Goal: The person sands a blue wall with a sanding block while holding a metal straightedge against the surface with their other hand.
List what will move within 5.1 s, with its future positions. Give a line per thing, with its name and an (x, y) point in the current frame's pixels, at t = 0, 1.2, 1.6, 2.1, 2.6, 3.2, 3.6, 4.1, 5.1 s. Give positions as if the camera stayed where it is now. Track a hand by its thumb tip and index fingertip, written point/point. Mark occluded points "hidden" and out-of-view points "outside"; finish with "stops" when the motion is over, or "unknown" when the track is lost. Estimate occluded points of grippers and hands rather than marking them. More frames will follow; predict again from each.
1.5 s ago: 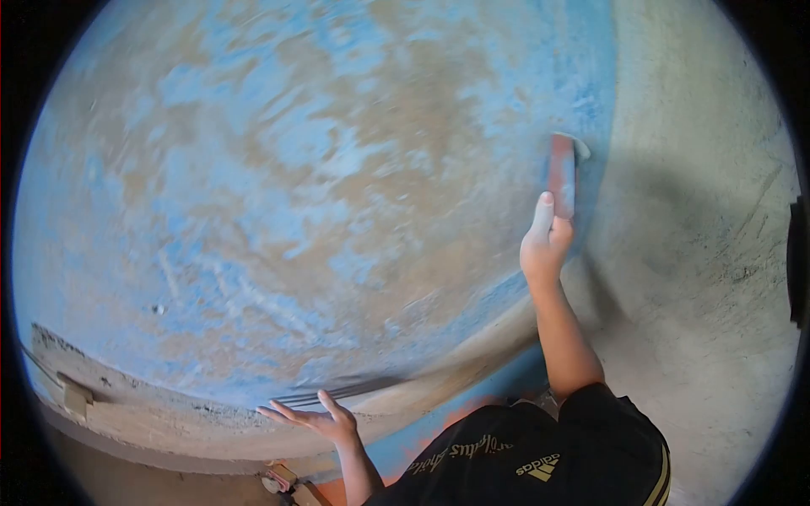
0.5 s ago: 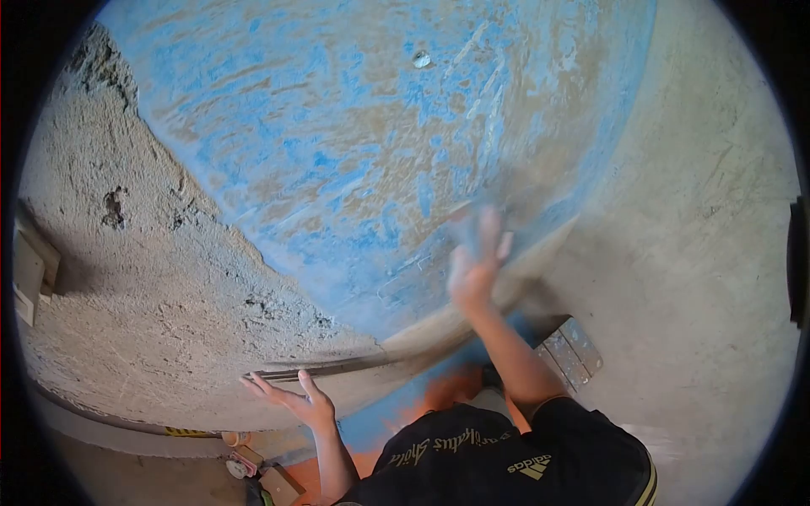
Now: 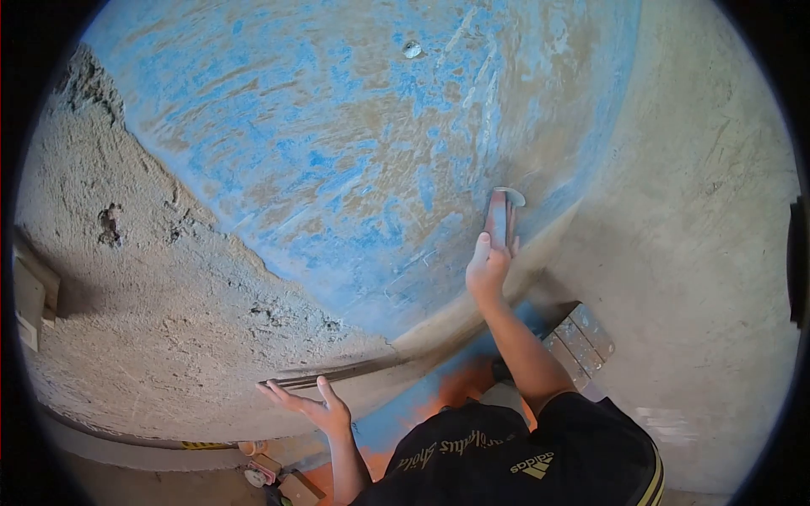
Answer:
folded sandpaper sheet: (504, 218) (585, 155) (574, 145) (593, 144) (609, 114) (567, 127) (480, 196) (507, 194) (459, 201)
left hand: (317, 376)/(266, 380) (400, 286)/(340, 302) (452, 273)/(399, 284) (464, 266)/(413, 275) (455, 276)/(401, 286) (347, 351)/(294, 367) (321, 363)/(271, 371) stops
right hand: (460, 247)/(464, 219) (569, 173)/(567, 160) (586, 151)/(584, 135) (587, 151)/(578, 155) (593, 131)/(590, 115) (526, 147)/(529, 124) (480, 202)/(486, 174) (459, 225)/(471, 195) (435, 220)/(453, 180)

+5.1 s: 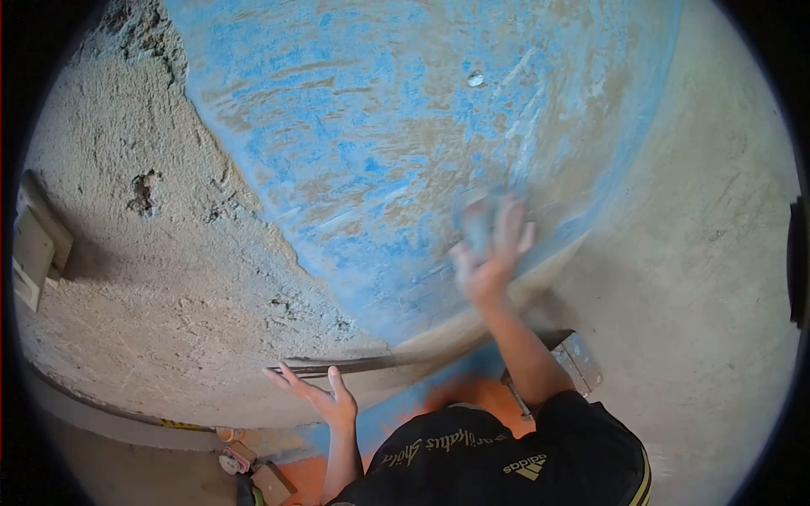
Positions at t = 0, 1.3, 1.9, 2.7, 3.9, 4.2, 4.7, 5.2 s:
folded sandpaper sheet: (485, 223) (469, 222) (455, 269) (487, 245) (531, 229) (532, 232) (520, 234) (467, 261)
left hand: (330, 366)/(278, 362) (306, 372)/(256, 378) (255, 387)/(213, 384) (260, 379)/(218, 382) (370, 336)/(316, 353) unknown
right hand: (460, 238)/(482, 202) (425, 254)/(448, 205) (423, 284)/(447, 246) (454, 264)/(484, 232) (518, 242)/(526, 215) (501, 252)/(530, 219) (488, 251)/(484, 232) (462, 269)/(460, 246)

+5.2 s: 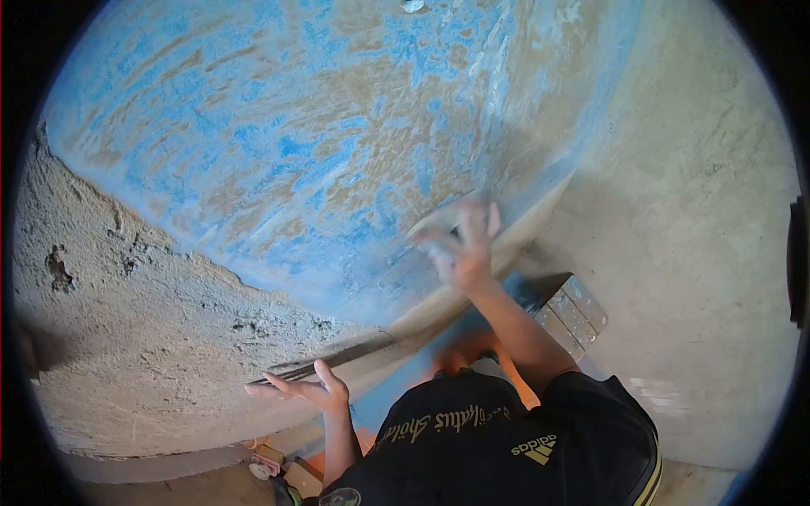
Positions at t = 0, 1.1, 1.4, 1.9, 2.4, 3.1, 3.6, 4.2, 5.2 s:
folded sandpaper sheet: (447, 226) (481, 125) (484, 75) (494, 76) (490, 28) outside (470, 136) (462, 134) (470, 86)
left hand: (315, 360)/(260, 373) (311, 346)/(262, 371) (349, 311)/(293, 339) (362, 225)/(317, 203) unknown
right hand: (442, 236)/(436, 211) (498, 128)/(475, 123) (503, 84)/(487, 78) (513, 79)/(509, 77) (517, 64)/(510, 56) (506, 19)/outside (497, 99)/(460, 135) (492, 92)/(456, 103) (500, 54)/(474, 62)

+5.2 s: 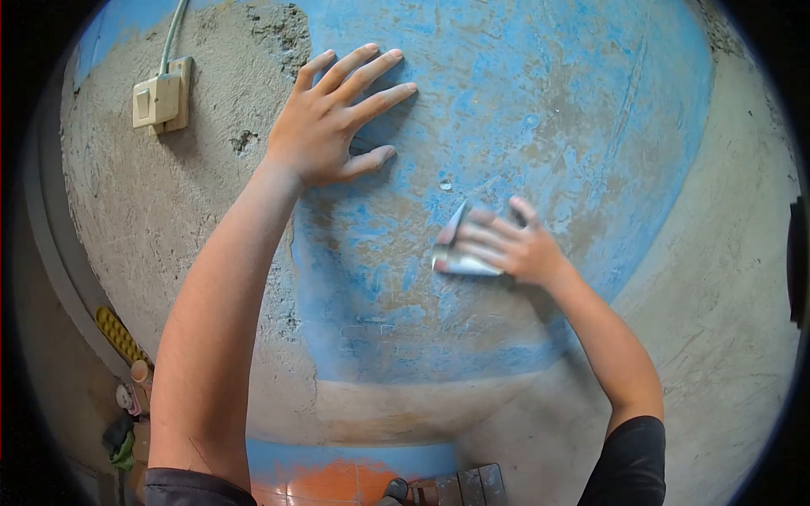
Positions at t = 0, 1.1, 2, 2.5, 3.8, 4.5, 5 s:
folded sandpaper sheet: (463, 244) (461, 236) (435, 233) (492, 182) (435, 264) (484, 283) (446, 302)
right hand: (493, 236)/(470, 231) (485, 234)/(460, 220) (452, 250)/(435, 228) (456, 218)/(455, 190) (452, 284)/(452, 254) (465, 292)/(481, 267) (439, 321)/(443, 298)

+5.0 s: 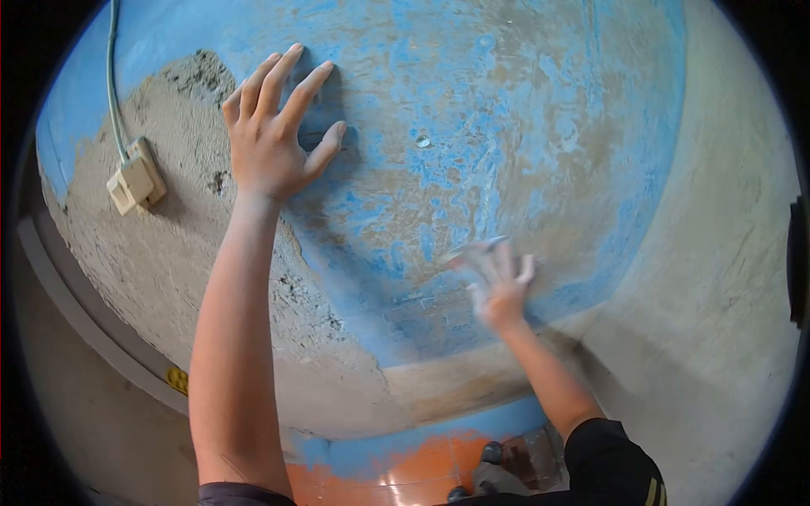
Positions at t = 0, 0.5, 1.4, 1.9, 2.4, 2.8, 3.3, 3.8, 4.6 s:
folded sandpaper sheet: (477, 259) (512, 281) (508, 256) (488, 239) (499, 230) (432, 261) (468, 244) (527, 185) (504, 141)
right hand: (477, 280)/(472, 256) (482, 301)/(487, 276) (475, 271)/(493, 242) (462, 263)/(476, 232) (456, 257)/(471, 226) (434, 282)/(437, 252) (448, 264)/(461, 231) (484, 214)/(510, 180) (470, 177)/(488, 135)

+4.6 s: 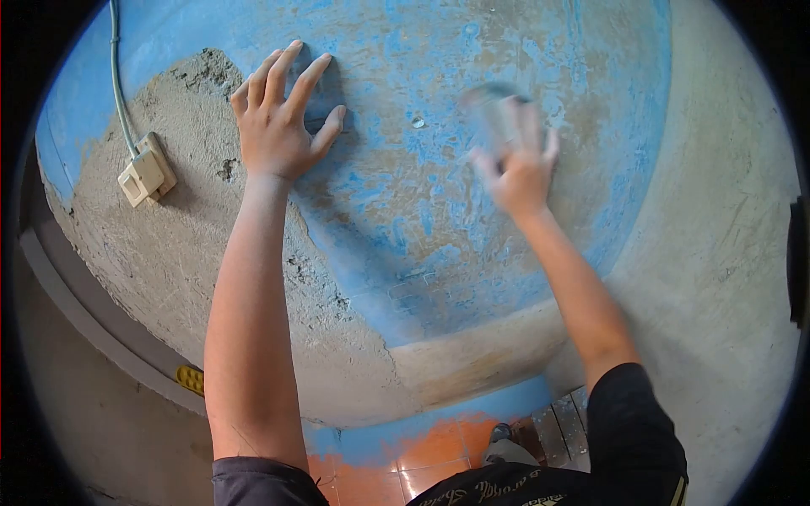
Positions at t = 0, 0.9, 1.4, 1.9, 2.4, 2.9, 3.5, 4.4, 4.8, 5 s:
folded sandpaper sheet: (494, 119) (492, 67) (430, 72) (411, 115) (468, 16) outside outside (431, 85) (594, 155) (555, 220)
right hand: (464, 154)/(478, 114) (460, 105)/(475, 66) (438, 109)/(439, 75) (425, 151)/(417, 125) (459, 48)/(459, 16) (466, 19)/(457, 3) (457, 21)/outside (452, 120)/(434, 93) (574, 170)/(582, 148) (541, 238)/(558, 210)

